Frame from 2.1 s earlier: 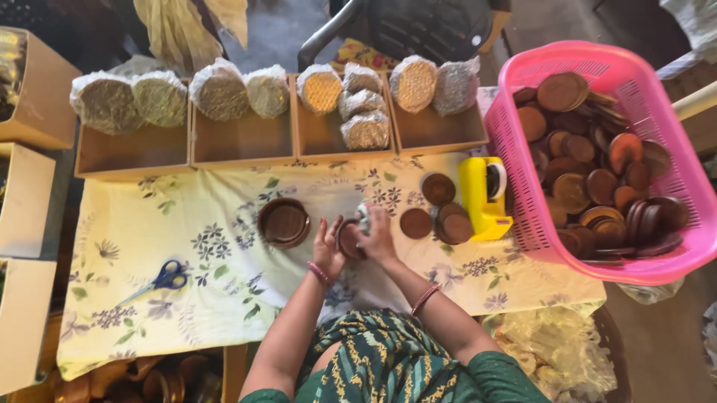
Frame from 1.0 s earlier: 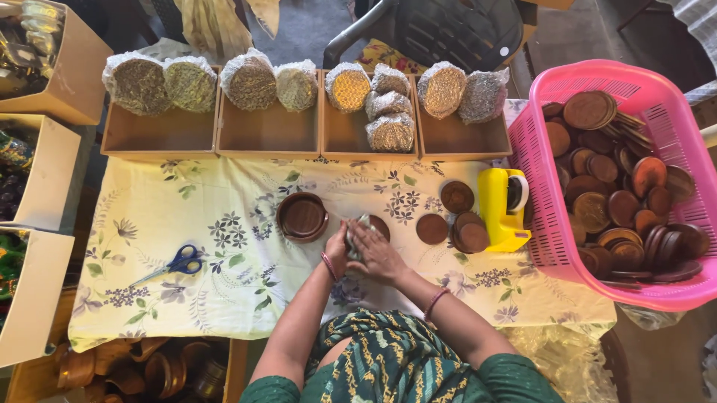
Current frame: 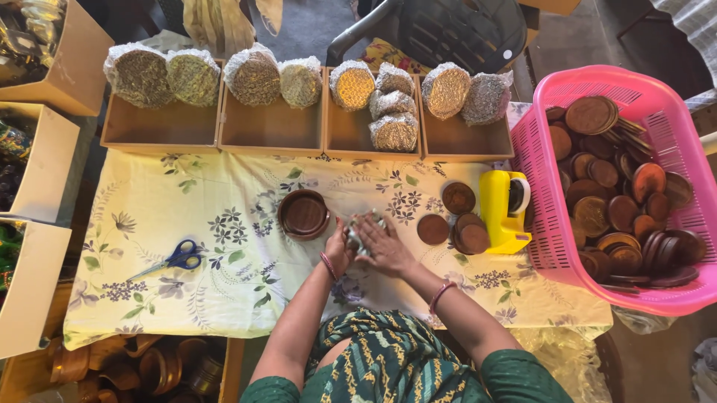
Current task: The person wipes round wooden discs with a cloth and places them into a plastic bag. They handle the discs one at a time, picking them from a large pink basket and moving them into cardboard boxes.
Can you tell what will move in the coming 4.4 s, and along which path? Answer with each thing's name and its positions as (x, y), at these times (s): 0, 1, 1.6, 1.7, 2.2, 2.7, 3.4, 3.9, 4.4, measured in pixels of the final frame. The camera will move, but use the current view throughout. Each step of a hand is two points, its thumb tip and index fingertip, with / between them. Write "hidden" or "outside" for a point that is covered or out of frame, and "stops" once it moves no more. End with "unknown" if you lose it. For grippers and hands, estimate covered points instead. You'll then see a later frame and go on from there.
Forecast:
small white-green wiping cloth: (358, 233) (362, 232) (361, 229) (357, 236) (374, 244) (366, 226) (357, 223) (366, 231) (369, 238)
small round wooden disc: (370, 232) (371, 230) (364, 229) (370, 230) (368, 236) (364, 238) (348, 223) (335, 210) (307, 213)
left hand: (338, 217)/(358, 219) (338, 218)/(362, 221) (336, 216)/(361, 220) (336, 217)/(359, 220) (357, 225)/(366, 224) (360, 227)/(367, 235) (344, 214)/(367, 204) (343, 209)/(332, 189) (304, 214)/(291, 193)
right hand: (355, 255)/(356, 219) (352, 258)/(358, 222) (353, 251)/(361, 215) (352, 256)/(358, 219) (372, 265)/(369, 230) (363, 253)/(363, 225) (354, 238)/(356, 214) (375, 218)/(365, 214) (382, 224)/(375, 221)

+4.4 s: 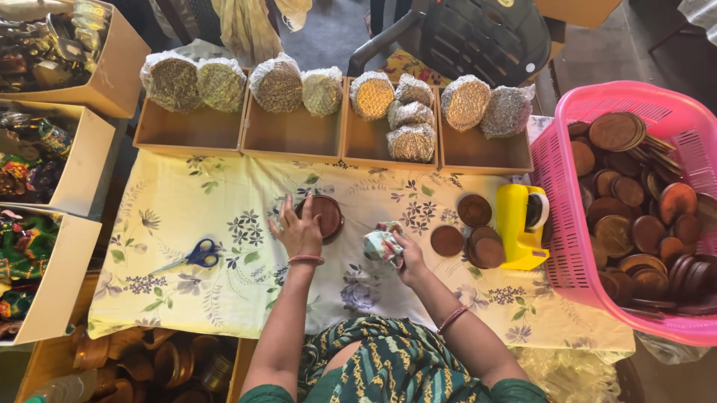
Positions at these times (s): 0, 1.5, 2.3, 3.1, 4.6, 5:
small white-green wiping cloth: (382, 244) (480, 230) (602, 218) (386, 234) (371, 243) (379, 241)
round wooden coaster holder: (318, 219) (318, 219) (346, 210) (329, 215) stops
left hand: (319, 217)/(308, 195) (410, 269)/(415, 229) (357, 232)/(366, 221) (366, 232)/(375, 231) (356, 227)/(374, 235) (353, 225)/(372, 233)
right hand: (395, 231)/(389, 227) (470, 229)/(482, 228) (589, 214)/(619, 216) (386, 231)/(387, 220) (380, 254)/(372, 237) (369, 258)/(359, 240)

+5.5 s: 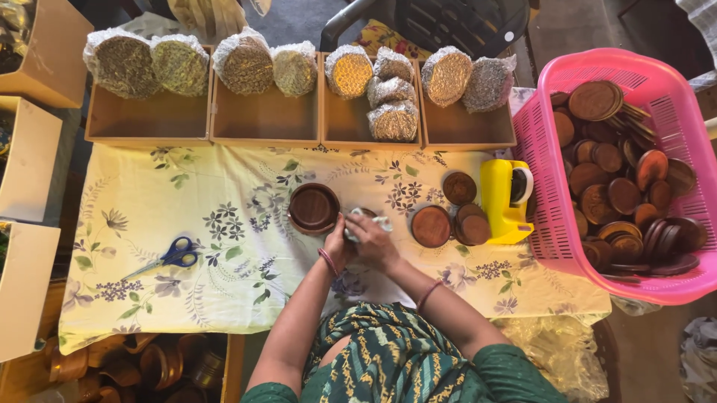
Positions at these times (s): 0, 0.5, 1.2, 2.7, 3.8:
small white-green wiping cloth: (367, 225) (365, 223) (357, 224) (366, 217) (356, 203)
round wooden coaster holder: (314, 208) (314, 208) (314, 208) (329, 217) (341, 222)
small round wooden disc: (362, 223) (365, 224) hidden (329, 216) (341, 223)
left hand: (339, 214)/(359, 218) (333, 214)/(351, 215) (332, 204)/(362, 196) (350, 237)/(306, 200) (353, 248)/(315, 200)
right hand: (356, 239)/(349, 221) (350, 246)/(343, 220) (347, 248)/(346, 226) (380, 207)/(382, 195) (359, 214)/(348, 215)

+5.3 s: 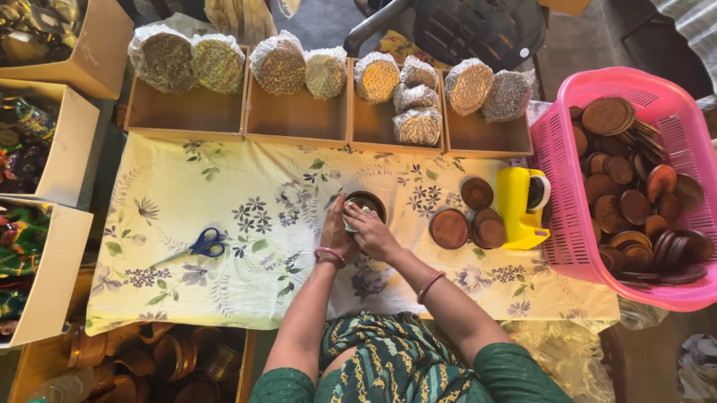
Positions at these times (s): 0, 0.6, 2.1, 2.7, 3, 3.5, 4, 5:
small white-green wiping cloth: (357, 218) (436, 193) (374, 210) (364, 198) (377, 217) (371, 191) (375, 197) (360, 195)
small round wooden disc: (364, 210) (361, 217) (356, 217) (357, 218) (359, 216) (366, 221) (370, 226) (364, 225)
left hand: (356, 229)/(340, 194) (370, 244)/(351, 201) (370, 242)/(349, 204) (369, 241)/(350, 207) (370, 242)/(346, 199) (370, 249)/(343, 196) (371, 250)/(357, 209) (375, 250)/(335, 199)
right hand: (356, 233)/(344, 210) (396, 194)/(404, 197) (372, 218)/(379, 193) (361, 205)/(357, 190) (381, 221)/(384, 208) (381, 196)/(370, 181) (384, 206)/(372, 199) (369, 198)/(362, 184)

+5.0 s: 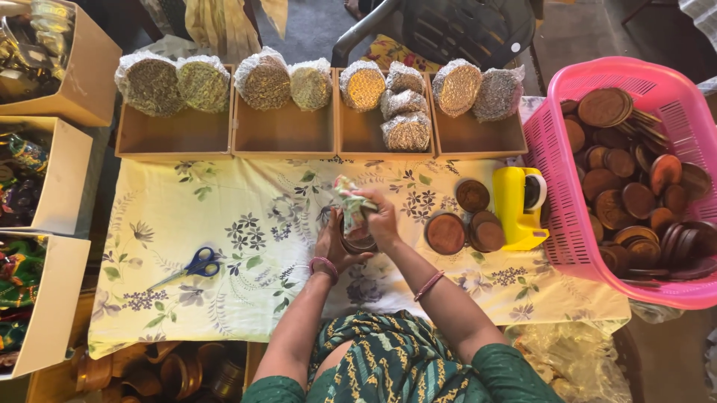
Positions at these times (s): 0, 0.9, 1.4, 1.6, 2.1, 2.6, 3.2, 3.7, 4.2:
small white-green wiping cloth: (353, 204) (360, 213) (393, 242) (396, 227) hidden hidden (382, 224) (380, 212) (370, 228)
round wooden coaster holder: (358, 232) (351, 231) (362, 229) (373, 230) (381, 217) (384, 228) (360, 229) (367, 232) (369, 232)
small round wooden disc: (358, 233) (361, 231) (362, 229) (373, 228) (381, 216) (384, 228) (359, 229) (366, 230) hidden
left hand: (371, 258)/(328, 208) (368, 258)/(326, 207) (370, 257)/(347, 213) (378, 256)/(358, 218) (391, 245)/(362, 203) (393, 256)/(365, 208) (371, 262)/(341, 208) stops
right hand: (362, 206)/(354, 193) (356, 233)/(349, 218) (400, 246)/(388, 239) (399, 222)/(392, 217) (411, 215)/(384, 204) (386, 238)/(381, 209) (375, 232)/(385, 212) (386, 227)/(377, 201) (378, 238)/(369, 222)

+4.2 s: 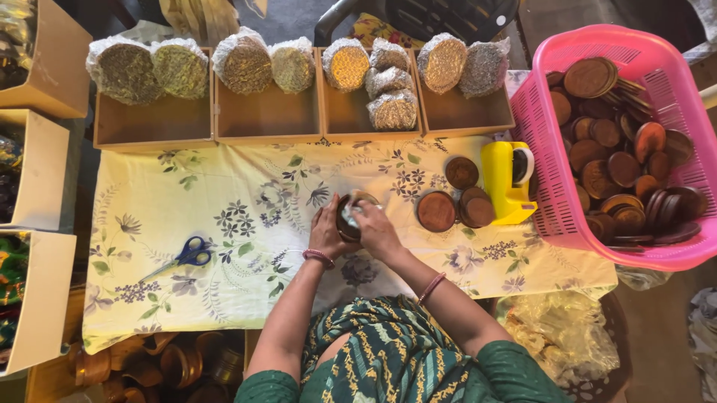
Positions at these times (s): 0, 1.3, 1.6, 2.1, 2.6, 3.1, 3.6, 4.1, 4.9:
small white-green wiping cloth: (356, 212) (385, 209) (358, 190) (379, 247) (488, 183) (536, 202) hidden hidden hidden
round wooden coaster holder: (356, 216) (352, 226) (355, 223) (357, 224) (355, 223) (353, 225) (338, 224) (304, 195) (304, 195)
small round wooden disc: hidden (352, 226) (355, 223) (357, 223) (355, 223) (353, 225) (339, 224) (306, 195) (306, 195)
left hand: (363, 245)/(333, 193) (160, 269)/(133, 273) (360, 256)/(331, 202) (368, 250)/(344, 201) (372, 246)/(351, 208) (373, 248)/(353, 210) (375, 241)/(355, 207) (408, 227)/(406, 199) (488, 297)/(489, 295)
right hand: (365, 221)/(356, 205) (367, 225)/(366, 224) (364, 203)/(352, 192) (381, 243)/(380, 238) (492, 197)/(490, 186) (533, 208)/(537, 205) (474, 245)/(472, 244) (522, 331)/(549, 331) (508, 314)/(517, 311)

